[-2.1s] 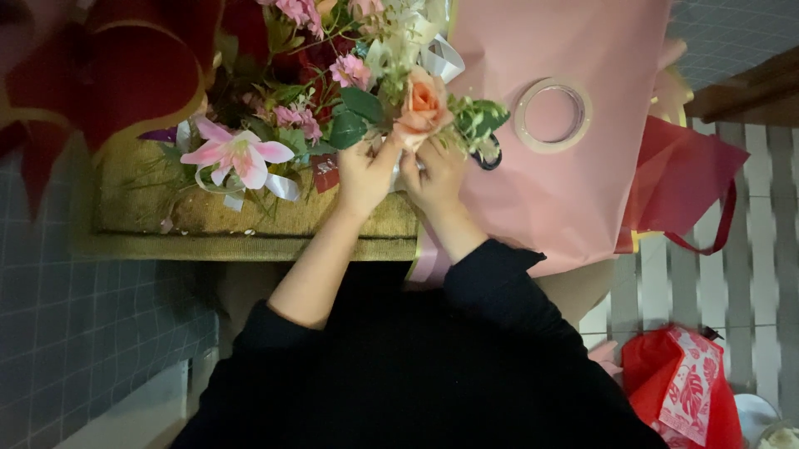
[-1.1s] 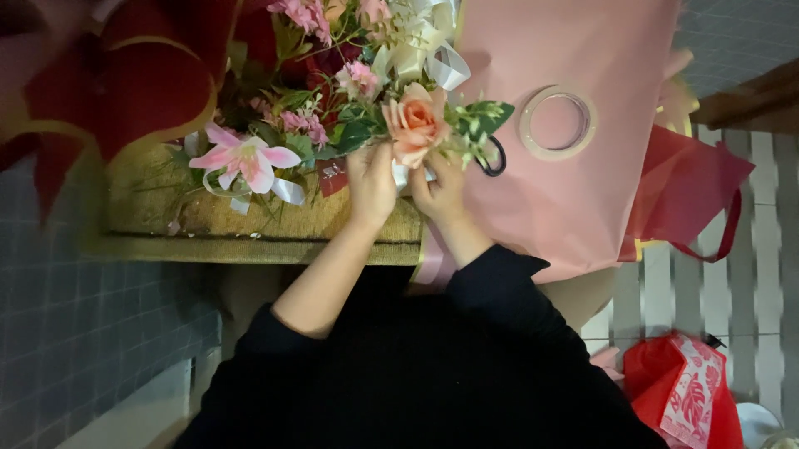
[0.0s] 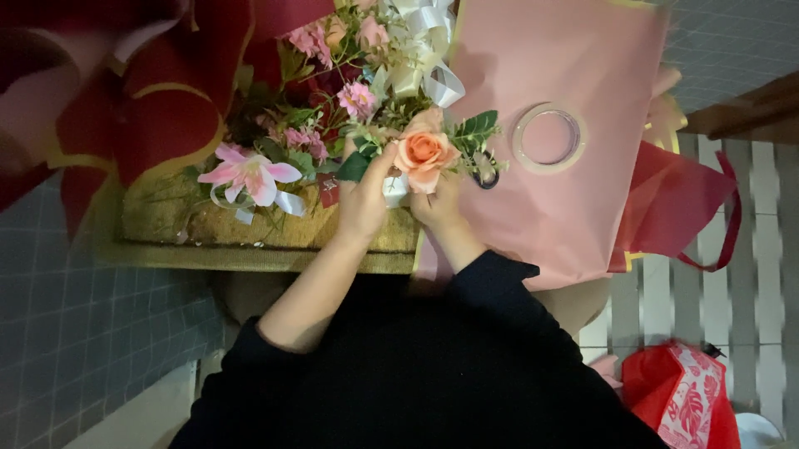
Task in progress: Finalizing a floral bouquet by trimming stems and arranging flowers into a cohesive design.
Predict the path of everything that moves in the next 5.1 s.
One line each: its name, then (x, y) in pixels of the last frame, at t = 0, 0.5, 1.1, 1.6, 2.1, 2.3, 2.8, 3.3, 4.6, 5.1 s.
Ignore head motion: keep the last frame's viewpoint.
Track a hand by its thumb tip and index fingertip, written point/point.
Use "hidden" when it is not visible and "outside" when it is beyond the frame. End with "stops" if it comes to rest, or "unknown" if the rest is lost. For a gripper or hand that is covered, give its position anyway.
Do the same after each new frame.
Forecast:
white foam block: (396, 190) (400, 194) (394, 196) (393, 191) (402, 181) (402, 181) (402, 181) (414, 167) (419, 179) (408, 190)
peach rose stem with dark green leaves: (424, 151) (426, 147) (421, 149) (417, 142) (402, 120) (399, 117) (405, 99) (397, 65) stops
peach rose stem with pale green sprigs: hidden hidden hidden hidden hidden hidden (544, 52) (466, 76) (435, 95) (424, 121)
left hand: (396, 155)/(378, 126) (393, 156)/(387, 143) (383, 144)/(385, 128) (382, 151)/(377, 146) (354, 129)/(339, 118) (352, 115)/(338, 104) (361, 115)/(337, 98) (422, 145)/(420, 118) (419, 124)/(431, 95) (428, 137)/(420, 73)
right hand: (415, 177)/(414, 158) (418, 178)/(416, 158) (408, 184)/(407, 187) (412, 174)/(408, 172) (472, 129)/(457, 124) (467, 129)/(453, 140) (527, 130)/(540, 101) (475, 122)/(472, 133) (437, 127)/(422, 156) (445, 152)/(436, 132)

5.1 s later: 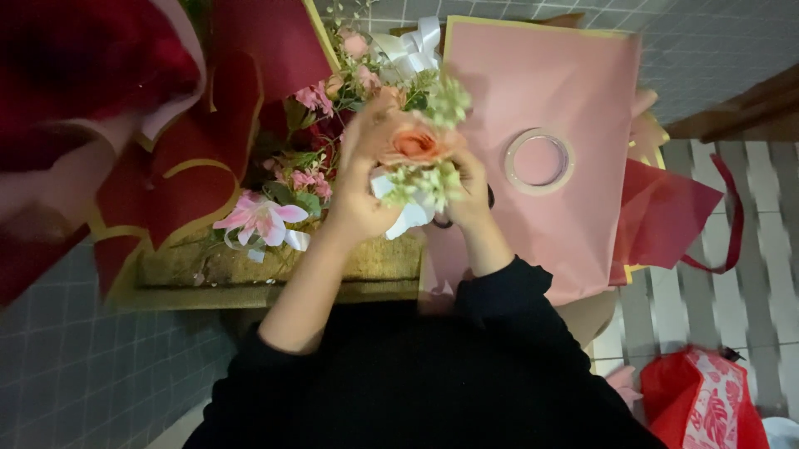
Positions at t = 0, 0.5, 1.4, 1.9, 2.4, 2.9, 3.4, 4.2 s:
peach rose stem with dark green leaves: (390, 99) (387, 97) (388, 92) (388, 91) (387, 100) (427, 119) (424, 136) (408, 122)
peach rose stem with pale green sprigs: (416, 143) (430, 143) (435, 164) (431, 165) (561, 115) (566, 86) (540, 100) (454, 145)
left hand: (418, 162)/(405, 107) (406, 169)/(394, 126) (405, 166)/(405, 156) (408, 168)/(406, 160) (389, 179)/(373, 152) (404, 205)/(401, 182) (404, 185)/(399, 180) (404, 187)/(397, 181)
right hand: (437, 171)/(428, 153) (445, 163)/(434, 153) (443, 152)/(431, 137) (452, 144)/(425, 134) (512, 119)/(492, 115) (493, 124)/(497, 110) (475, 153)/(482, 157) (431, 172)/(434, 169)

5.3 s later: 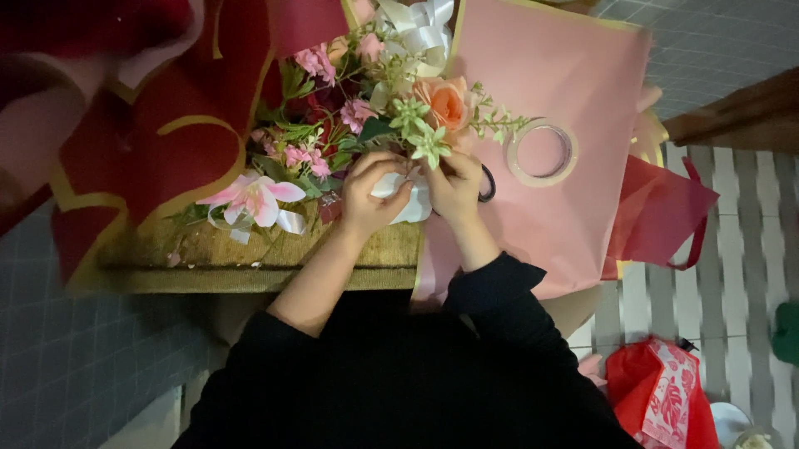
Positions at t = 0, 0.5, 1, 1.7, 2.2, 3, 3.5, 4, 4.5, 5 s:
white foam block: (406, 197) (403, 195) (399, 193) (398, 191) (397, 191) (399, 189) (396, 193) (399, 191) (395, 193) (389, 197)
peach rose stem with pale green sprigs: (444, 105) (463, 107) (431, 95) (432, 104) (431, 112) (428, 107) (422, 134) (433, 134) (426, 143) (426, 165)
left hand: (408, 178)/(406, 173) (407, 173)/(406, 164) (402, 169)/(402, 159) (402, 166)/(402, 152) (402, 166)/(401, 153) (406, 166)/(405, 163) (405, 169)/(403, 160) (408, 170)/(405, 156) (406, 173)/(399, 158) (396, 180)/(375, 130)
right hand: (425, 151)/(422, 158) (427, 151)/(427, 152) (420, 149)/(416, 151) (415, 149)/(407, 153) (416, 154)/(412, 168) (423, 152)/(417, 162) (418, 165)/(414, 167) (420, 164)/(415, 162) (418, 166)/(409, 173) (435, 162)/(427, 156)

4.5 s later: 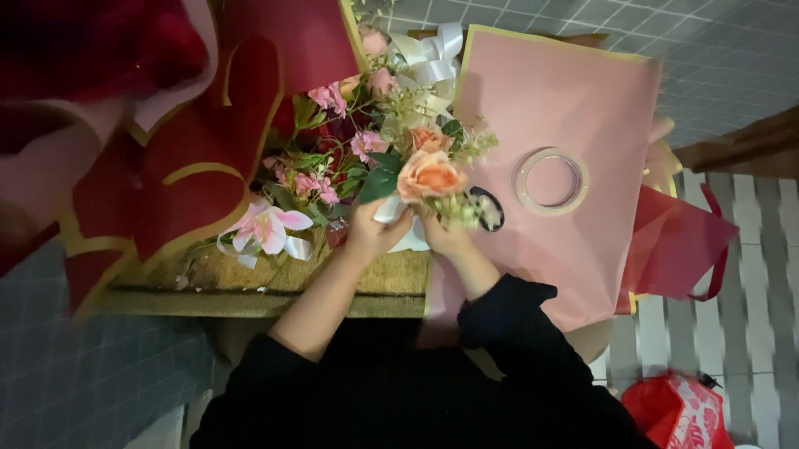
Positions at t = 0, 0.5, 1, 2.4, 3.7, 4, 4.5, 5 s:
peach rose stem with dark green leaves: (426, 140) (422, 151) (426, 165) (411, 166) (426, 163) (421, 160) stops
peach rose stem with pale green sprigs: (432, 178) (432, 199) (428, 208) (454, 175) (464, 178) (460, 177) (459, 175) (452, 174)
left hand: (413, 206)/(406, 193) (403, 215)/(383, 169) (421, 184)/(410, 155) (377, 179)/(372, 174) (390, 187)/(399, 190) (393, 191)/(397, 195) (391, 201)/(382, 172) (413, 191)/(412, 189)
right hand: (425, 201)/(416, 207) (441, 196)/(434, 191) (441, 193)/(439, 176) (421, 200)/(426, 177) (434, 180)/(440, 160) (421, 185)/(433, 164) (422, 190)/(426, 162) (410, 195)/(414, 171)

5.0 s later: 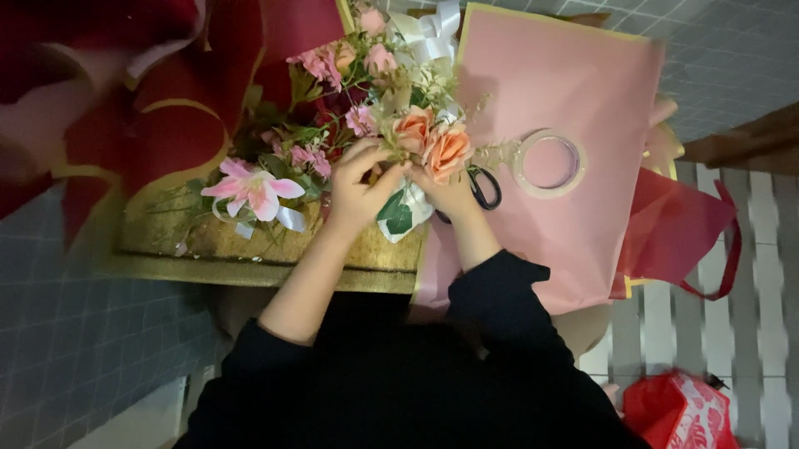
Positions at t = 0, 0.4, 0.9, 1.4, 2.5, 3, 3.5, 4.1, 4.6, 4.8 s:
peach rose stem with dark green leaves: (412, 130) (408, 131) (411, 134) (410, 131) (409, 134) (424, 136) (409, 150) (413, 159) (418, 144) (405, 138)
peach rose stem with pale green sprigs: (447, 150) (450, 145) (453, 144) (452, 145) (455, 149) (466, 153) (443, 177) (447, 180) (447, 168) (438, 158)
left hand: (404, 160)/(403, 157) (411, 172)/(403, 173) (410, 185)/(399, 181) (408, 174)/(406, 169) (403, 173)/(384, 160) (410, 168)/(401, 160) (422, 171)/(424, 125) (410, 157)/(421, 140) (421, 176)/(415, 128) (405, 157)/(395, 128)
right hand: (405, 169)/(410, 146) (413, 173)/(421, 147) (420, 172)/(422, 150) (419, 169)/(424, 148) (416, 174)/(421, 150) (427, 173)/(432, 155) (416, 174)/(435, 156) (417, 192)/(418, 180) (433, 196)/(427, 187) (436, 193)/(436, 180)

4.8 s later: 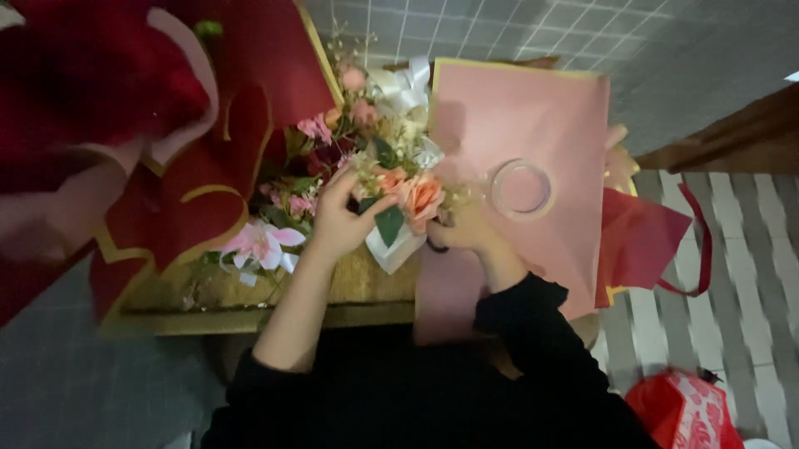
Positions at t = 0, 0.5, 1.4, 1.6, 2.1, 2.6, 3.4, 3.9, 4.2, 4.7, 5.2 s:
peach rose stem with dark green leaves: (391, 182) (396, 187) (397, 186) (394, 187) (382, 191) (382, 192) (388, 200) (394, 203) (395, 203) (380, 191) (383, 193)
peach rose stem with pale green sprigs: (422, 197) (425, 199) (433, 202) (430, 209) (428, 203) (426, 211) (439, 213) (447, 212) (440, 200) (432, 204) (437, 195)
left hand: (392, 199)/(380, 174) (402, 198)/(380, 184) (393, 191)/(380, 150) (391, 202)/(383, 161) (401, 203)/(382, 179) (404, 204)/(391, 175) (413, 225)/(400, 173) (419, 216)/(408, 179) (418, 224)/(407, 178) (408, 203)/(393, 167) (402, 210)/(389, 175)
right hand: (424, 225)/(422, 214) (446, 178)/(449, 143) (404, 201)/(403, 167) (407, 197)/(405, 173) (406, 206)/(400, 174) (414, 186)/(415, 165) (437, 193)/(425, 176) (448, 194)/(438, 188) (431, 206)/(424, 186) (422, 191)/(414, 177) (416, 190)/(415, 155)

